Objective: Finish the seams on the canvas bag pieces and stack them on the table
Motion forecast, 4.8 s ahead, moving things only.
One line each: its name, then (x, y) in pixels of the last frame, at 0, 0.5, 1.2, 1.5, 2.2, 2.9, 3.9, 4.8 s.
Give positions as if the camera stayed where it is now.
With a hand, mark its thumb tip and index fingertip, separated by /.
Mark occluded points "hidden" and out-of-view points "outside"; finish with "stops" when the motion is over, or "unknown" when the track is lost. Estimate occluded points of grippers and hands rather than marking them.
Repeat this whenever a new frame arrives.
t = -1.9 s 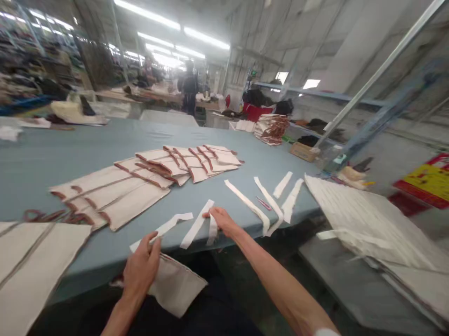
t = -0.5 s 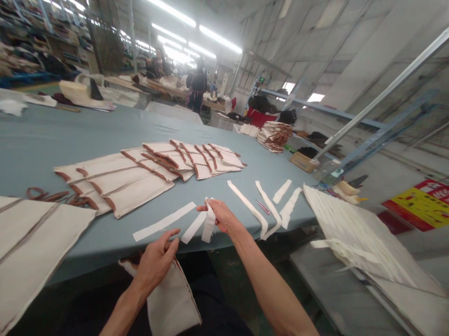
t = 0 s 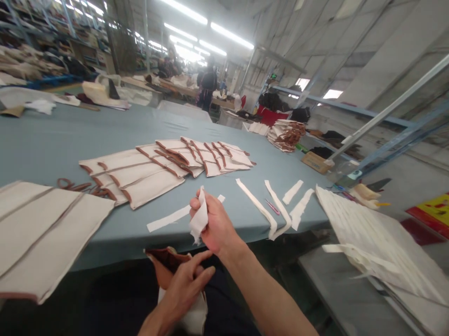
canvas bag piece with brown lining: (175, 278) outside outside outside outside (142, 322) (161, 306) (151, 314)
white fabric strip: (200, 217) (186, 262) (142, 297) (152, 297) (152, 284) hidden hidden hidden
left hand: (216, 265)/(213, 262) (184, 269)/(190, 264) (152, 299)/(160, 288) (165, 306)/outside (162, 302)/(168, 330) (107, 288)/(126, 330) (155, 291)/(155, 305) (155, 282)/(146, 313)
right hand: (195, 185)/(200, 197) (204, 227)/(208, 242) (185, 285)/(191, 291) (148, 307)/(147, 302) (149, 267)/(147, 289) (168, 303)/(161, 318) (173, 282)/(173, 298) (158, 282)/(162, 290)

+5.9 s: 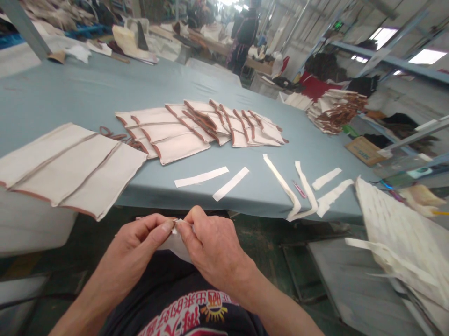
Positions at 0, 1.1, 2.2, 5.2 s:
canvas bag piece with brown lining: (175, 244) (189, 253) (187, 289) (180, 278)
left hand: (176, 223)/(176, 237) (165, 234)/(173, 242) (177, 245)/(185, 251) (139, 243)/(123, 269)
right hand: (176, 222)/(184, 230) (158, 244)/(189, 242) (182, 255)/(172, 231) (201, 256)/(211, 256)

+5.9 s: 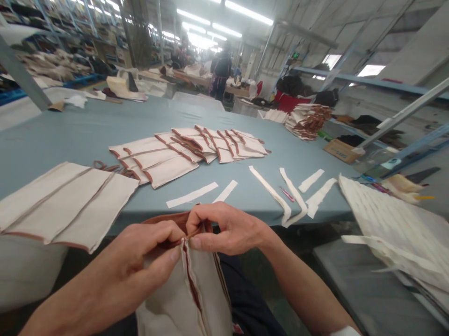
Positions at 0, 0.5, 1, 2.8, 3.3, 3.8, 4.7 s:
canvas bag piece with brown lining: (186, 289) (185, 287) (180, 295) (171, 297) (169, 295) (160, 298) (168, 312)
left hand: (180, 242)/(178, 265) (162, 263)/(177, 269) unknown
right hand: (184, 251)/(195, 240) (180, 257)/(189, 248) (171, 258)/(171, 249) (172, 253)/(174, 255) (168, 255)/(172, 253) (157, 266)/(171, 254) (170, 266)/(175, 273)

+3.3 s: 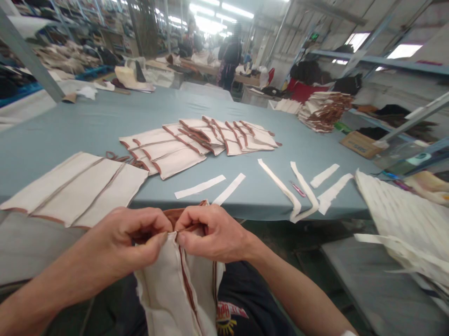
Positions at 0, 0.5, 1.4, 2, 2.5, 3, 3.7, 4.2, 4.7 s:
canvas bag piece with brown lining: (177, 282) (169, 284) (177, 297) (189, 286) (191, 279) (187, 283) (182, 286) (178, 280) (169, 283)
left hand: (161, 235)/(159, 253) (162, 236)/(156, 254) (164, 249)/(161, 268) (177, 240)/(180, 255) (181, 239)/(181, 265) unknown
right hand: (176, 243)/(180, 241) (165, 253)/(179, 242) (178, 254)/(183, 261) (185, 240)/(187, 240) (194, 235)/(195, 243) (187, 249)/(190, 249) (186, 249)/(191, 244) (182, 243)/(186, 244) (193, 253)/(191, 253)

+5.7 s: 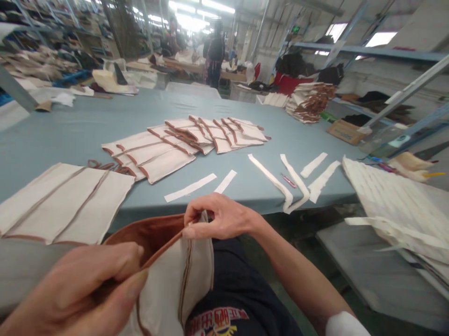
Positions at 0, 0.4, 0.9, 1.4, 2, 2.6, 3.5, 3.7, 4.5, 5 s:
canvas bag piece with brown lining: (168, 278) (161, 273) (187, 283) (191, 284) (182, 286) (179, 294) (181, 303) (178, 304) (171, 290) (178, 299)
right hand: (180, 248)/(189, 236) (184, 244)/(192, 239) (183, 258)/(187, 249) (185, 252)/(186, 246) (176, 265)/(181, 253) (175, 258)/(175, 255) (170, 258)/(173, 261) (163, 266)/(171, 264) (158, 265)/(169, 256) (153, 288)/(172, 272)

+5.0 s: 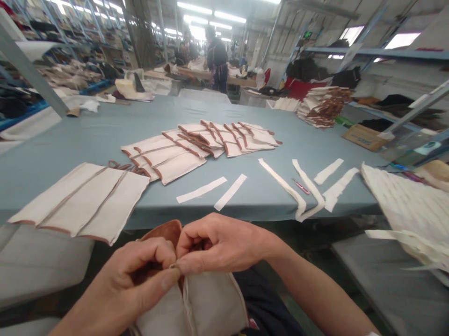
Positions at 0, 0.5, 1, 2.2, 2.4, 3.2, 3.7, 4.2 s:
canvas bag piece with brown lining: (193, 299) (197, 293) (200, 293) (182, 308) (183, 309) (197, 294) (208, 283) (201, 287)
left hand: (175, 263)/(157, 288) (172, 256)/(162, 277) (172, 259)/(169, 273) (169, 263)/(153, 284) (158, 264)/(153, 286) (156, 255)/(159, 277) unknown
right hand: (171, 284)/(187, 271) (177, 262)/(179, 250) (181, 251)/(186, 259) (173, 276)/(183, 265) (168, 276)/(174, 267) (178, 255)/(182, 258) (182, 254)/(187, 252) (199, 260)/(196, 262)

